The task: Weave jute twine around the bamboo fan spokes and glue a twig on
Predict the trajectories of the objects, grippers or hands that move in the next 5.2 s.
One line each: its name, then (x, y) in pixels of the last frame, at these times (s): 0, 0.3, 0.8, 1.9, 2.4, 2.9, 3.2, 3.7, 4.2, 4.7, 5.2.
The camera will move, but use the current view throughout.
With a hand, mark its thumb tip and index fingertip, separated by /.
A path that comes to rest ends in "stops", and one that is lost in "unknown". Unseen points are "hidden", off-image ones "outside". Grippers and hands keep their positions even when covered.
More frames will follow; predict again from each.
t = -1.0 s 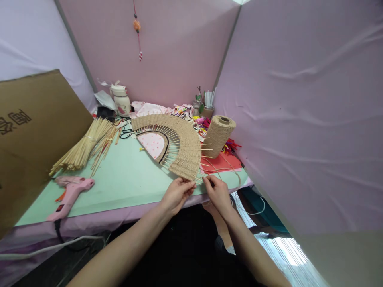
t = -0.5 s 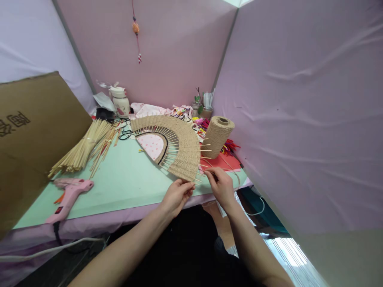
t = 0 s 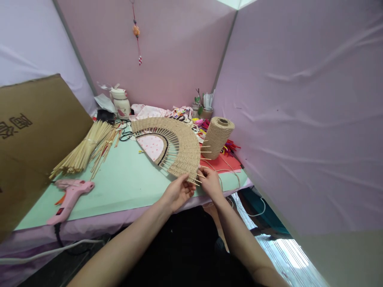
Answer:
woven jute and bamboo fan: (178, 139) (177, 139) (177, 140) (171, 133) (144, 133) (126, 127) (124, 129) (118, 129) stops
strand of jute twine: (201, 169) (200, 168) (203, 169) (213, 174) (200, 170) (148, 146) (143, 149) (129, 144) (137, 142) (145, 137) (131, 122)
left hand: (189, 175)/(192, 179) (190, 177)/(191, 180) (190, 174)/(188, 177) (183, 176)/(186, 182) (149, 162)/(141, 150) (148, 154)/(136, 126) (146, 158)/(134, 134) (144, 160)/(136, 141) (143, 161)/(137, 142) (144, 162)/(138, 143) (142, 165)/(144, 148)
right hand: (197, 170)/(195, 175) (198, 169)/(197, 174) (204, 167)/(203, 170) (191, 142)/(190, 147) (166, 145)/(168, 150) (147, 146)/(147, 149) (144, 149)/(145, 152) (133, 138)/(138, 141) (144, 132)/(149, 137) (145, 125)/(151, 131) (125, 114)/(137, 118)

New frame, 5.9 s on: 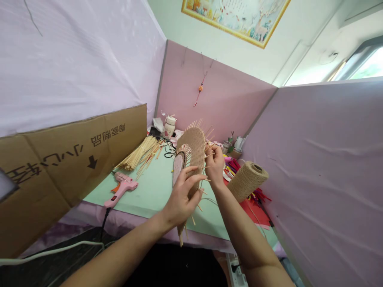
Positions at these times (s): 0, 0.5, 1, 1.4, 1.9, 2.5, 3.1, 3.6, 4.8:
woven jute and bamboo fan: (194, 151) (190, 165) (192, 168) stops
strand of jute twine: (206, 149) (199, 149) (201, 140) (201, 137) (201, 139) (203, 143) (204, 132) (199, 129) (207, 128)
left hand: (200, 191)/(207, 179) (196, 152)/(195, 140) (202, 155)/(198, 147) (205, 155)/(201, 148) (201, 156)/(200, 142) (207, 155)/(203, 146) stops
right hand: (208, 147)/(207, 152) (198, 147)/(199, 151) (203, 138)/(207, 140) (202, 136)/(204, 135) (201, 139)/(203, 138) (205, 143)/(205, 143) (206, 126)/(207, 129) (203, 123)/(203, 127) (208, 121)/(210, 125)

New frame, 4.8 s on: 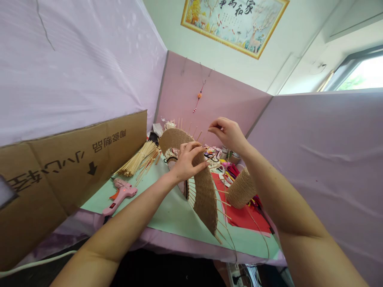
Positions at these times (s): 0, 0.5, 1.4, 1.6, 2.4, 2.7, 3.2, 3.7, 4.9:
woven jute and bamboo fan: (195, 175) (195, 175) (195, 174) (195, 175) (194, 169) (193, 161) (193, 167) (195, 166) (189, 161)
strand of jute twine: (207, 135) (205, 136) (209, 135) (199, 133) (198, 141) (196, 140) (199, 142) (201, 143) (195, 138)
left hand: (209, 163)/(206, 151) (209, 163)/(206, 151) (208, 163)/(206, 151) (208, 163)/(206, 152) (198, 156)/(194, 137) (190, 146)/(192, 138) (197, 149)/(197, 140) (196, 150)/(197, 139) (191, 139)/(192, 135)
right hand: (208, 128)/(210, 132) (208, 128)/(210, 133) (209, 128)/(213, 131) (199, 126)/(203, 129) (190, 137)/(194, 142) (190, 138)/(193, 142) (193, 138)/(196, 143) (195, 139)/(198, 143) (192, 136)/(197, 141)

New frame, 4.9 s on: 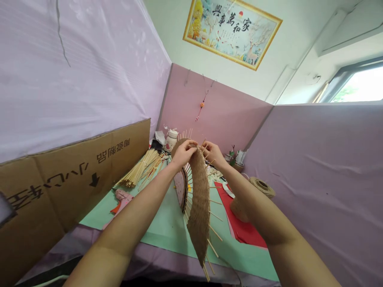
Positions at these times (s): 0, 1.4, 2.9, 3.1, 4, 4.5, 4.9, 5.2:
woven jute and bamboo fan: (194, 171) (195, 168) (195, 173) (190, 170) (191, 170) (194, 170) (200, 170) (202, 169)
strand of jute twine: (200, 147) (197, 131) (198, 222) (195, 218) (195, 218) (198, 184) (213, 174) (212, 172)
right hand: (198, 146)/(202, 150) (200, 133)/(199, 127) (200, 152)/(198, 153) (202, 153)/(201, 154) (207, 158)/(204, 161) (208, 151)/(206, 153) (213, 145)/(213, 148) (211, 140)/(212, 143)

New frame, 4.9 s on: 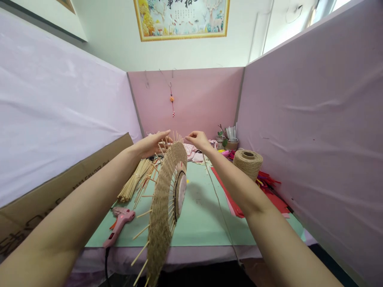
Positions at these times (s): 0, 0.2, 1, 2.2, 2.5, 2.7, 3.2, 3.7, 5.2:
woven jute and bamboo fan: (171, 167) (172, 165) (168, 165) (165, 150) (166, 155) stops
strand of jute twine: (205, 162) (203, 160) (204, 171) (206, 178) (212, 184) (216, 188) (213, 188) (202, 184) (210, 180)
left hand: (170, 130)/(171, 141) (169, 130)/(172, 141) (166, 129)/(171, 140) (171, 131)/(172, 134) (179, 137)/(179, 139) (183, 139)/(182, 140) (176, 143)/(180, 139) (175, 142)/(179, 138) (174, 137)/(176, 131)
right hand: (185, 137)/(187, 140) (182, 133)/(184, 135) (189, 149)/(191, 152) (193, 142)/(195, 145) (201, 145)/(202, 148) (203, 148)/(204, 152) (199, 151)/(200, 151) (188, 137)/(189, 142) (186, 131)/(186, 132)

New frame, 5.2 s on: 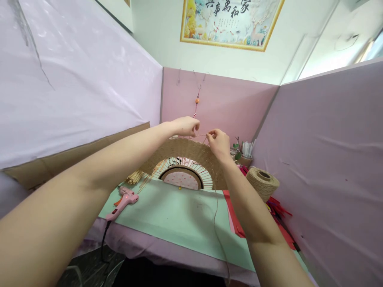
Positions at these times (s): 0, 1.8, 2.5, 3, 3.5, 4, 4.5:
woven jute and bamboo fan: (181, 151) (194, 210) stops
strand of jute twine: (215, 187) (221, 195) (226, 219) stops
pink hot glue gun: (125, 199) hidden (191, 191) (190, 190) (190, 191) (190, 191) (162, 172)
right hand: (208, 133)/(207, 135) (228, 200)/(231, 195) (232, 226)/(234, 223) (232, 225)/(234, 222) (232, 226)/(234, 222) (232, 225)/(234, 222) (232, 223)/(234, 220)

